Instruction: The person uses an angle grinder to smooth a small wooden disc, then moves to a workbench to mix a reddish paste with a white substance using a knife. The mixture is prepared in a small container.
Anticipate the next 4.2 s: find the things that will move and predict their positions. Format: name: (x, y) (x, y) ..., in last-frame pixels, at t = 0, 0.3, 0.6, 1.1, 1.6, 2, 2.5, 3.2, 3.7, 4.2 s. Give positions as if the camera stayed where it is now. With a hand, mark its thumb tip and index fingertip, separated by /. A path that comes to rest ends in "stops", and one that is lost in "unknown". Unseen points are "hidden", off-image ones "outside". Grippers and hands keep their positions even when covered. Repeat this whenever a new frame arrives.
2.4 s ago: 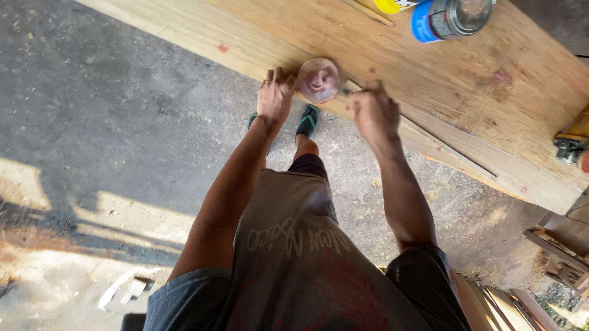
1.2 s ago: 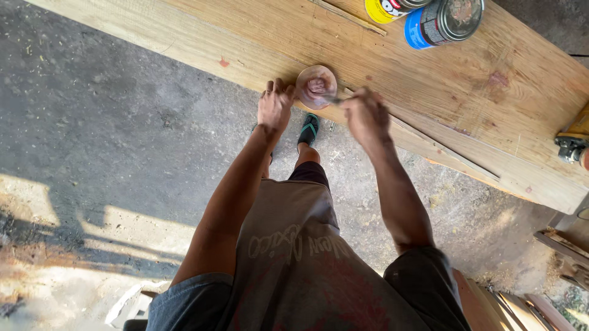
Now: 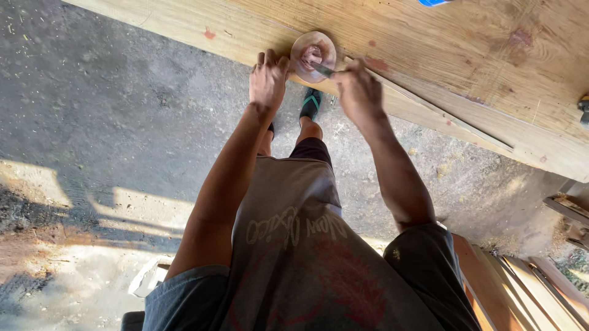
metal knife: (327, 72) (325, 74) (343, 64) (345, 71) (343, 65) (324, 70) (324, 70) (339, 70) (336, 76) (307, 79)
right hand: (344, 77)/(339, 76) (344, 80)/(331, 77) (347, 76)/(338, 71) (345, 87)/(343, 80) (349, 81)/(344, 76) (344, 74)/(339, 73) (343, 78)/(336, 74) (349, 85)/(347, 81) (345, 86)/(344, 77) (316, 91)/(316, 84)

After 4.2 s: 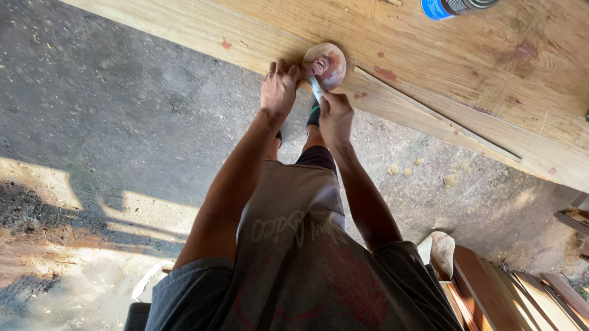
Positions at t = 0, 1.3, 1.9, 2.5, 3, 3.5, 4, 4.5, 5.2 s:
metal knife: (317, 88) (346, 62) (333, 81) (351, 74) (351, 70) (351, 72) (338, 89) (343, 72) (327, 89)
right hand: (325, 99)/(326, 93) (353, 81)/(349, 81) (355, 88)/(351, 88) (354, 86)/(352, 85) (352, 85)/(348, 82) (356, 88)/(352, 82) (352, 90)/(351, 90) (357, 73)/(354, 68) (331, 100)/(332, 93)

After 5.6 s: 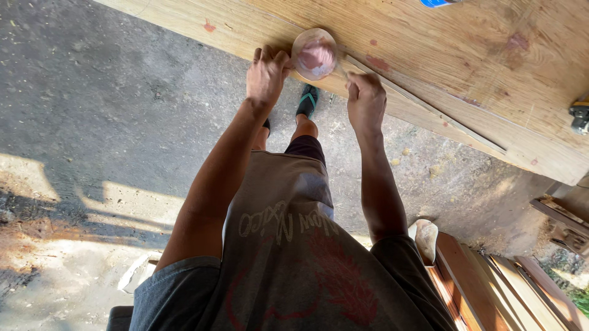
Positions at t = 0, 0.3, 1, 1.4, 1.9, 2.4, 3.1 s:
metal knife: (342, 73) (337, 56) (331, 65) (321, 60) (325, 58) (340, 59) (329, 66)
right hand: (345, 82)/(343, 77) (347, 79)/(344, 78) (347, 73)/(343, 71) (341, 72)/(338, 71) (345, 72)/(339, 67) (353, 68)/(351, 62) (343, 84)/(338, 75)

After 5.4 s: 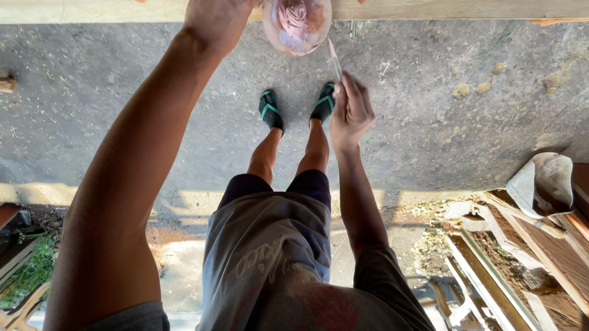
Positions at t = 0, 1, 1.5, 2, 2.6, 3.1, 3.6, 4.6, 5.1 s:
round mixing dish with pink paste: hidden hidden hidden (303, 5) (289, 77) (393, 136) (418, 124) (432, 50) (441, 0)
metal knife: (336, 64) (343, 56) (339, 62) (327, 29) (437, 255) (530, 245) outside hidden hidden
right hand: (340, 87)/(345, 74) (357, 74)/(353, 66) (347, 82)/(343, 77) (344, 57)/(340, 49) (423, 247)/(423, 245) (523, 255)/(524, 250) outside unknown

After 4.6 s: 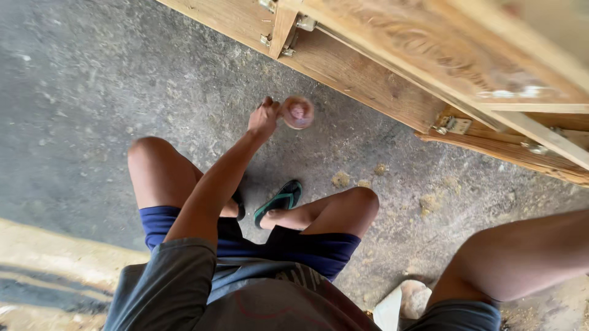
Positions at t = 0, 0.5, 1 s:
round mixing dish with pink paste: (296, 112) (323, 68) (309, 92)
left hand: (280, 114)/(280, 110) (304, 73)/(307, 62) (292, 91)/(282, 96)

